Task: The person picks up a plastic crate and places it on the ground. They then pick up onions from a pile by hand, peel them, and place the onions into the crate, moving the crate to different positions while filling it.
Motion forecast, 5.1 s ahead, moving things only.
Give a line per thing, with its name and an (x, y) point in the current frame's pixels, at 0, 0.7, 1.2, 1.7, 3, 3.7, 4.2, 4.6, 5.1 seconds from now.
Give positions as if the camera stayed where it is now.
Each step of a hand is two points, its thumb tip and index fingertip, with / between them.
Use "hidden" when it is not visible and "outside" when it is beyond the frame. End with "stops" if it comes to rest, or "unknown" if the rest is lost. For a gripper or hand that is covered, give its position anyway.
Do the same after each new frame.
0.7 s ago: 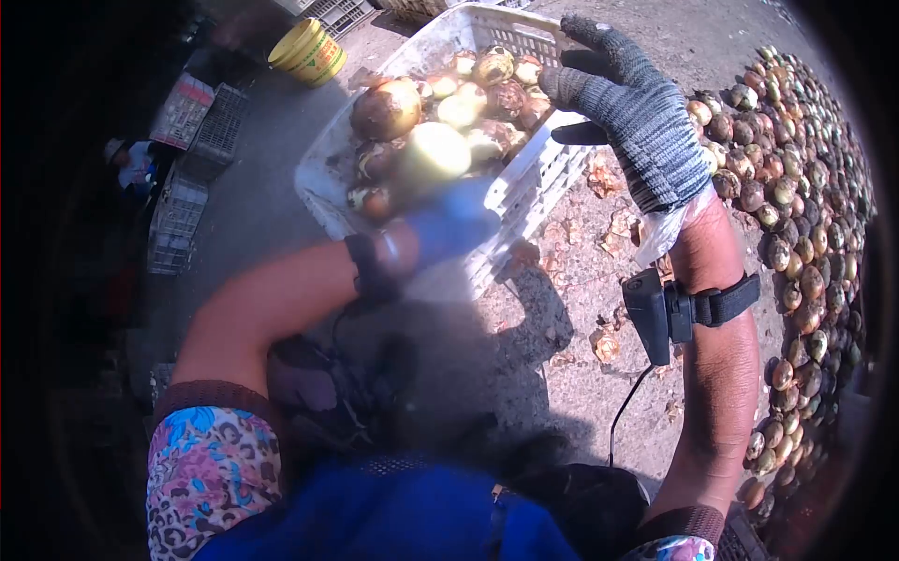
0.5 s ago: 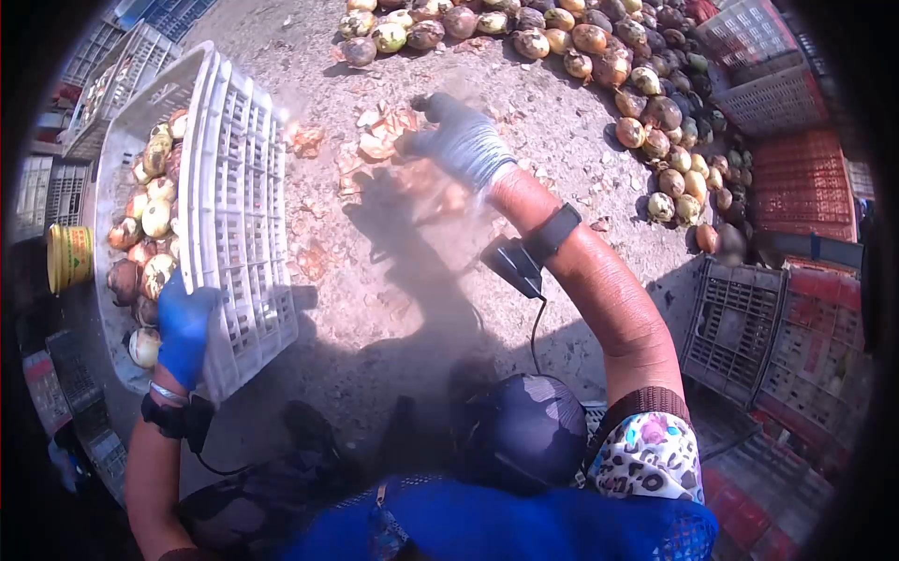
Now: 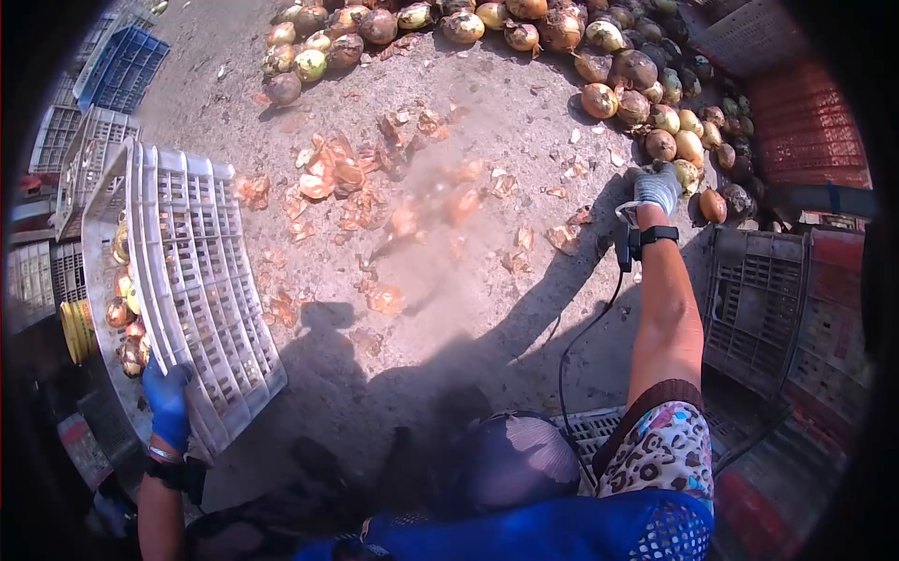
mottled pale yellow onion: (684, 177) (684, 177) (689, 177) (507, 165) hidden hidden hidden hidden hidden
round orange onion: (600, 100) (600, 100) (600, 100) (600, 100) (600, 100) (591, 96) (591, 110) (220, 72) (137, 169)
left hand: (179, 368)/(176, 340) (179, 368)/(177, 344) (176, 368)/(175, 349) (187, 362)/(180, 342) (194, 356)/(197, 348) (192, 382)/(184, 344) (189, 377)/(188, 358) (186, 367)/(184, 349) (193, 366)/(190, 351)
right hand: (632, 171)/(657, 165) (556, 103)/(590, 77) (656, 179)/(676, 168) (527, 137)/(515, 136) unknown

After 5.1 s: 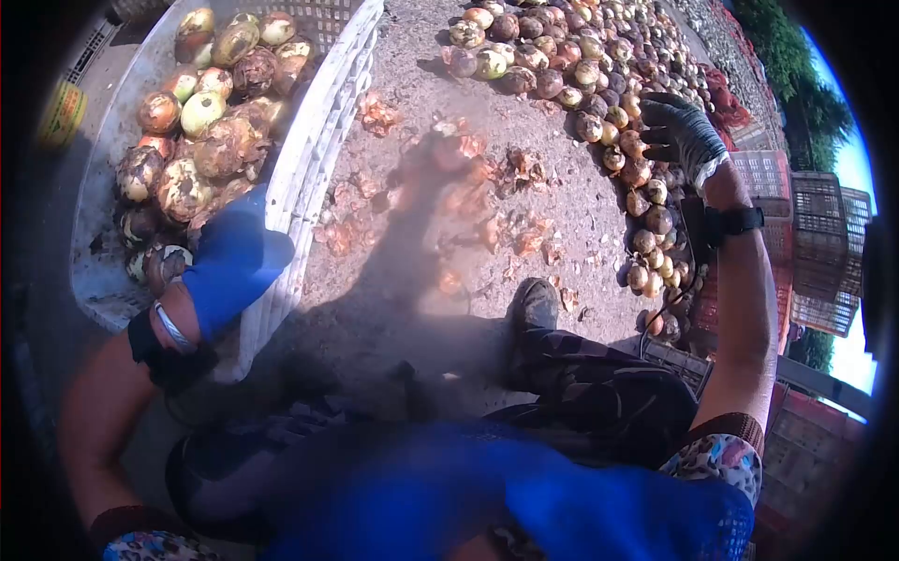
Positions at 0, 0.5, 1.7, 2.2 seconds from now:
round orange onion: outside (216, 11) stops
oval reddish-brown onion: (655, 323) (655, 323) hidden (584, 91)
left hand: (279, 237)/(275, 217) (274, 249)/(279, 199) (270, 245)/(266, 215) (289, 232)/(274, 210)
right hand: (650, 103)/(642, 97) (590, 408)/(600, 399) (626, 262)/(630, 264) (644, 102)/(599, 53)

